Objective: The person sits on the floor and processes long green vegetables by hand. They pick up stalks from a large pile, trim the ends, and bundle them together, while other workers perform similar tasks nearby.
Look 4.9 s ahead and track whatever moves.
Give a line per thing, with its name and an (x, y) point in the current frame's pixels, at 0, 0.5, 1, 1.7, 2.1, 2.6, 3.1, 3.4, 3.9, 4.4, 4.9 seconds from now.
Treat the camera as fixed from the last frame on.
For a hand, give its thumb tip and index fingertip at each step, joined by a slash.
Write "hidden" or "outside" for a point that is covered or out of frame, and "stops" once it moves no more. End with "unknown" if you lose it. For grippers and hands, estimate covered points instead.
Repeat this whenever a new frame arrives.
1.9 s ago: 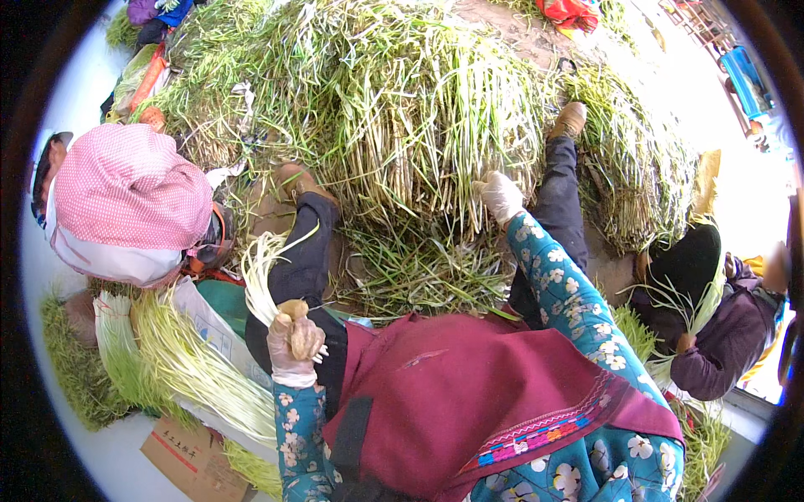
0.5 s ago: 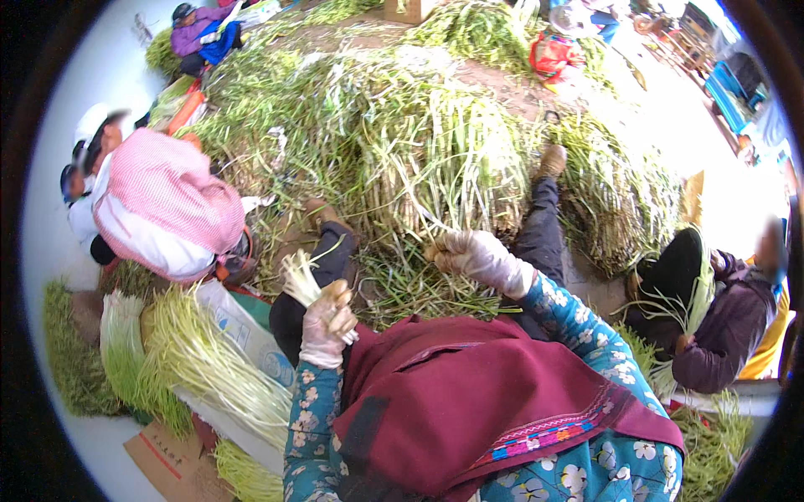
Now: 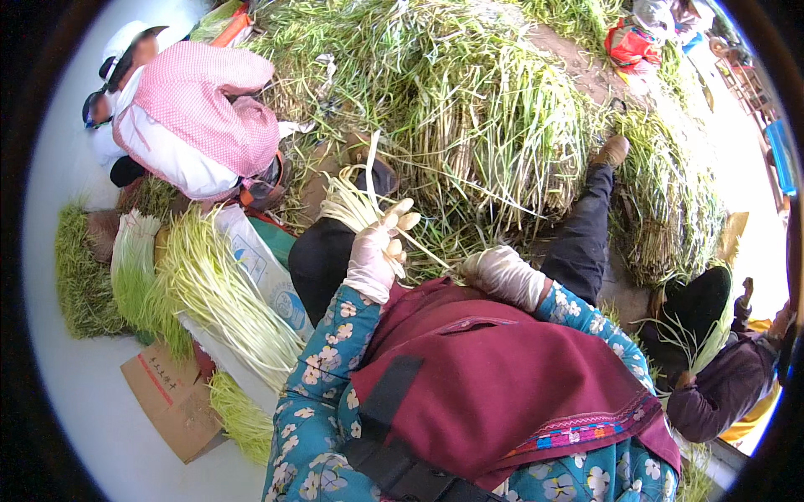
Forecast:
bunch of pale peeled stalks: (359, 216) (396, 229) (381, 229) (318, 216) (407, 226) (365, 216) (316, 215) (346, 208) (319, 204) (311, 214) (283, 213)
long green stalk: (392, 223) (440, 198) (483, 195) (569, 173) (466, 189) (398, 176) (360, 220) (385, 235) (356, 236) (349, 235) (312, 226)
left hand: (391, 215)/(404, 205) (436, 253)/(449, 255) (422, 245)/(429, 243) (327, 214)/(348, 183) (451, 256)/(454, 247) (402, 223)/(414, 219) (325, 202)/(348, 190) (363, 209)/(385, 204) (299, 203)/(319, 180) (296, 203)/(321, 174) (263, 202)/(278, 171)
right hand: (475, 283)/(469, 276) (433, 217)/(427, 220) (483, 189)/(466, 199) (568, 175)/(547, 181) (459, 186)/(453, 197) (473, 227)/(475, 221) (522, 247)/(532, 244) (437, 254)/(413, 234) (470, 259)/(471, 252) (476, 228)/(466, 200) (434, 271)/(439, 283)

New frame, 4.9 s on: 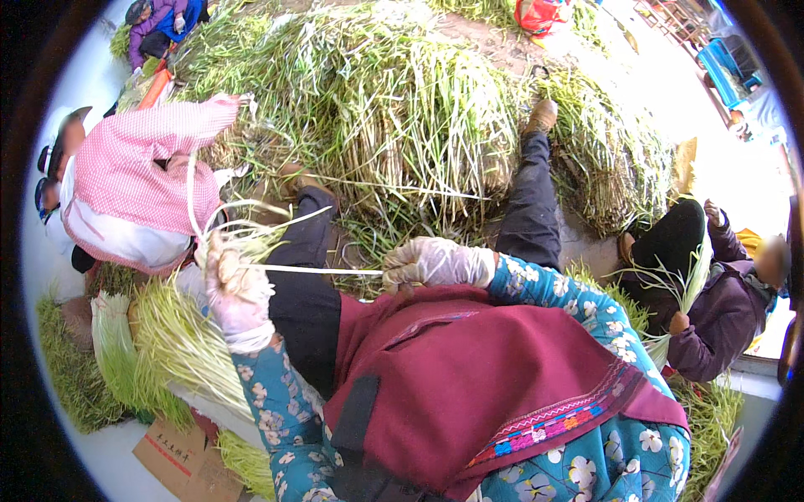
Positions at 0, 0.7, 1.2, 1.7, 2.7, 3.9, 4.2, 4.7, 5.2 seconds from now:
bunch of pale peeled stalks: (229, 261) (254, 258) (310, 258) (321, 258) (325, 253) (328, 270) (299, 277) (285, 293) (260, 275)
long green stalk: (258, 266) (294, 261) (324, 252) (334, 234) hidden hidden hidden hidden hidden
long green stalk: hidden hidden hidden hidden (369, 260) (367, 252) (367, 285) (325, 291) (313, 292)
left hand: (208, 255)/(215, 222) (249, 247)/(268, 222) (330, 268)/(356, 261) (356, 270)/(368, 269) (356, 250)/(376, 237) (369, 286)/(382, 293) (318, 268)/(342, 259) (280, 278)/(303, 246) (253, 259)/(283, 227)
right hand: (384, 280)/(393, 290) (435, 259)/(431, 261) (461, 238)/(454, 227) (468, 196)/(472, 195) (399, 283)/(392, 272) (377, 278)/(370, 275) (400, 266)/(392, 265) (460, 255)/(459, 243) (386, 325)/(392, 331)

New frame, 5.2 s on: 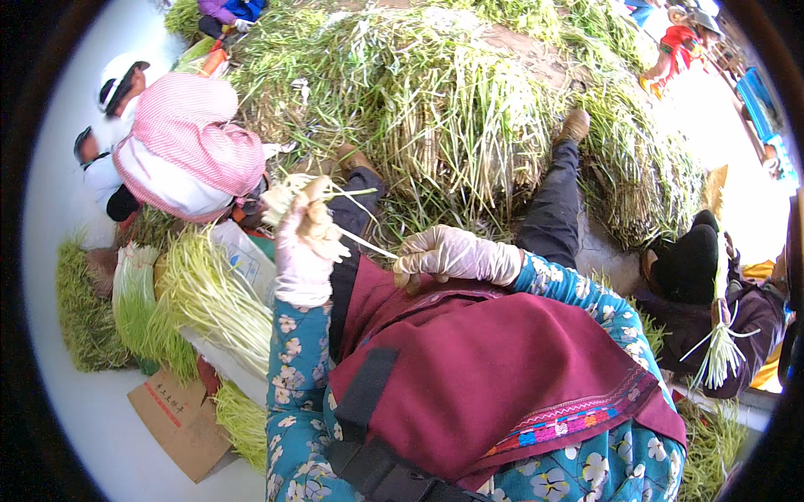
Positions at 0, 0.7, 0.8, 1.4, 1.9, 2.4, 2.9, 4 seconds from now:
bunch of pale peeled stalks: (295, 211) (340, 201) (342, 202) (357, 211) (350, 205) (352, 201) (299, 200) (366, 201)
long green stalk: (339, 231) (375, 202) (375, 206) hidden hidden hidden hidden hidden
long green stalk: hidden hidden hidden hidden hidden (524, 173) (500, 150) (398, 205)
left hand: (292, 194)/(323, 175) (367, 195)/(381, 189) (373, 196)/(386, 192) (385, 214)/(404, 211) (370, 215)/(388, 222) (360, 218)/(390, 218) (299, 207)/(330, 184) (394, 201)/(400, 199)
right hand: (399, 271)/(404, 280) (419, 212)/(409, 240) (408, 238)/(408, 248) (416, 248)/(410, 246) (478, 166)/(486, 173) (517, 156)/(519, 157) (499, 163)/(491, 156) (429, 240)/(419, 231)

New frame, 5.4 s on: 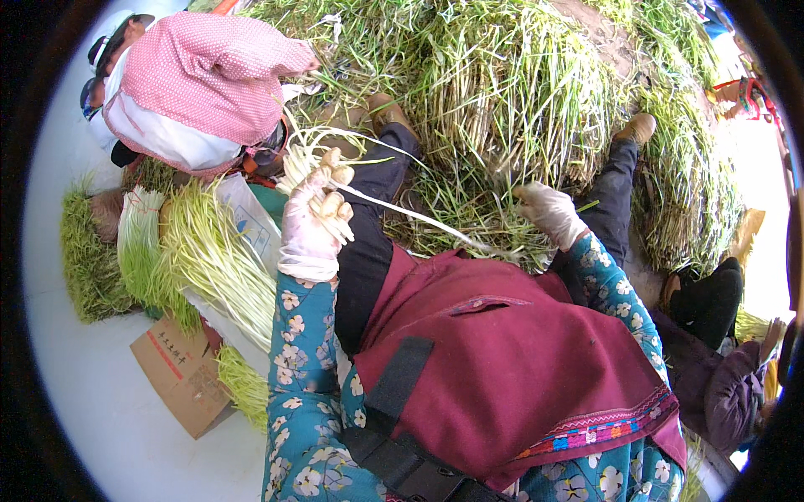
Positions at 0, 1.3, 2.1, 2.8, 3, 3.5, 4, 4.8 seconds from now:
bunch of pale peeled stalks: (310, 182) (358, 188) (387, 187) (368, 153) (295, 136) (321, 182) (303, 186) (322, 170)
long green stalk: (352, 191) (412, 218) hidden hidden hidden hidden hidden hidden
left hand: (315, 171)/(333, 153) (390, 187)/(411, 183) (423, 197)/(435, 191) (368, 161)/(390, 151) (233, 153)/(255, 113) (303, 197)/(330, 155) (309, 194)/(317, 210) (337, 197)/(351, 198)
right hand: (519, 210)/(519, 195) (472, 239)/(462, 254) (454, 243)/(447, 251) (497, 194)/(505, 183) (509, 187)/(517, 183) (488, 259)/(484, 256) (509, 238)/(508, 231) (458, 274)/(457, 272)

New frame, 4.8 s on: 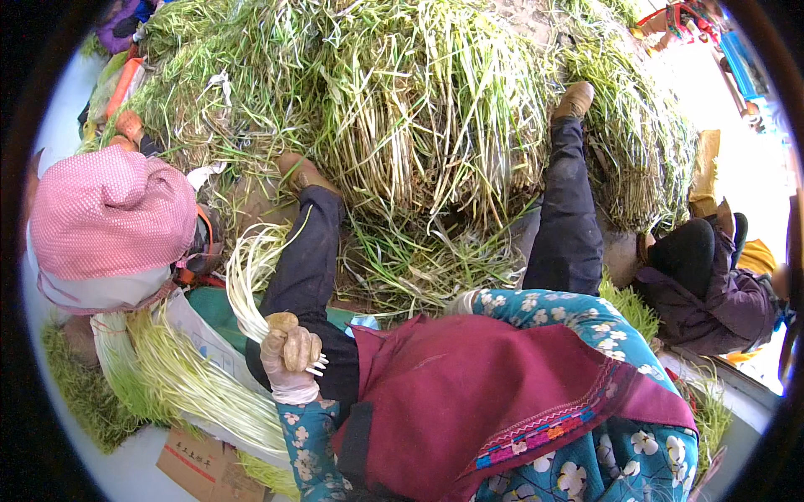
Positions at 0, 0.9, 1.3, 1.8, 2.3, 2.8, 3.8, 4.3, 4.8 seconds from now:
bunch of pale peeled stalks: (249, 307) (253, 309) (265, 313) (290, 300) (292, 272) (310, 274) (325, 262) (324, 261) (338, 257)
long green stalk: hidden (384, 220) (411, 177) (453, 179) (325, 230) (330, 244) (373, 251) (382, 260) (381, 261)
left hand: (276, 329)/(290, 328) (272, 325)/(292, 325) (282, 310)/(308, 295) (313, 298)/(332, 269) (323, 266)/(335, 234) (349, 280)/(361, 267) (358, 274)/(377, 270) (357, 270)/(370, 264) (369, 271)/(379, 271)
right hand: (427, 322)/(425, 317) (427, 273)/(418, 265) (443, 275)/(430, 246) (440, 246)/(431, 243) (382, 297)/(378, 288) (387, 267)/(363, 227) (381, 254)/(373, 257) (392, 258)/(382, 264) (380, 278)/(377, 277)

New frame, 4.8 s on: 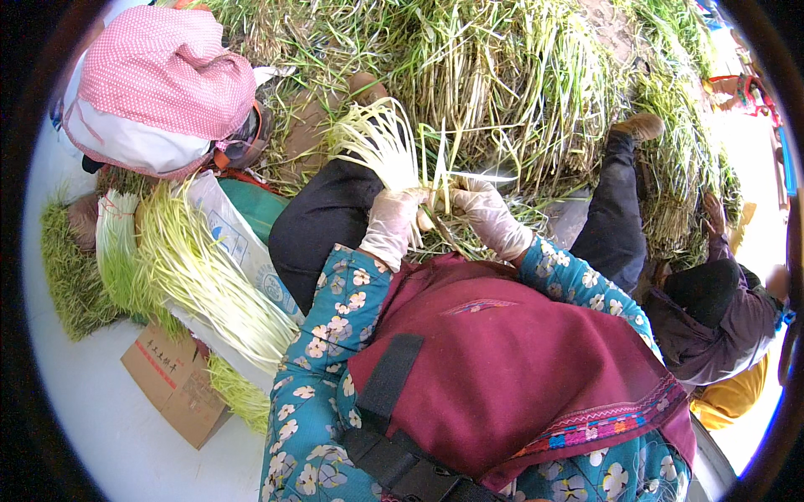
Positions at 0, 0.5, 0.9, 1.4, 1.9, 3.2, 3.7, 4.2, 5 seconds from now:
bunch of pale peeled stalks: (397, 168) (384, 166) (366, 162) (391, 168) (404, 170) (309, 186) (428, 183) (410, 182) (336, 173)
long green stalk: (440, 182) (424, 184) (419, 194) (431, 181) (447, 179) (625, 155) (493, 154) (472, 157) (522, 174)
left hand: (423, 190)/(433, 194) (412, 181)/(426, 185) (401, 171)/(413, 173) (421, 182)/(422, 185) (427, 192)/(427, 191) (338, 194)/(353, 174) (468, 212)/(475, 190) (442, 204)/(451, 203) (364, 180)/(381, 179)
right hand: (438, 195)/(433, 194) (451, 192)/(448, 191) (515, 227)/(519, 223) (431, 224)/(426, 196) (445, 196)/(432, 187) (653, 145)/(628, 128) (533, 112)/(495, 109) (478, 159)/(456, 159) (648, 140)/(635, 140)

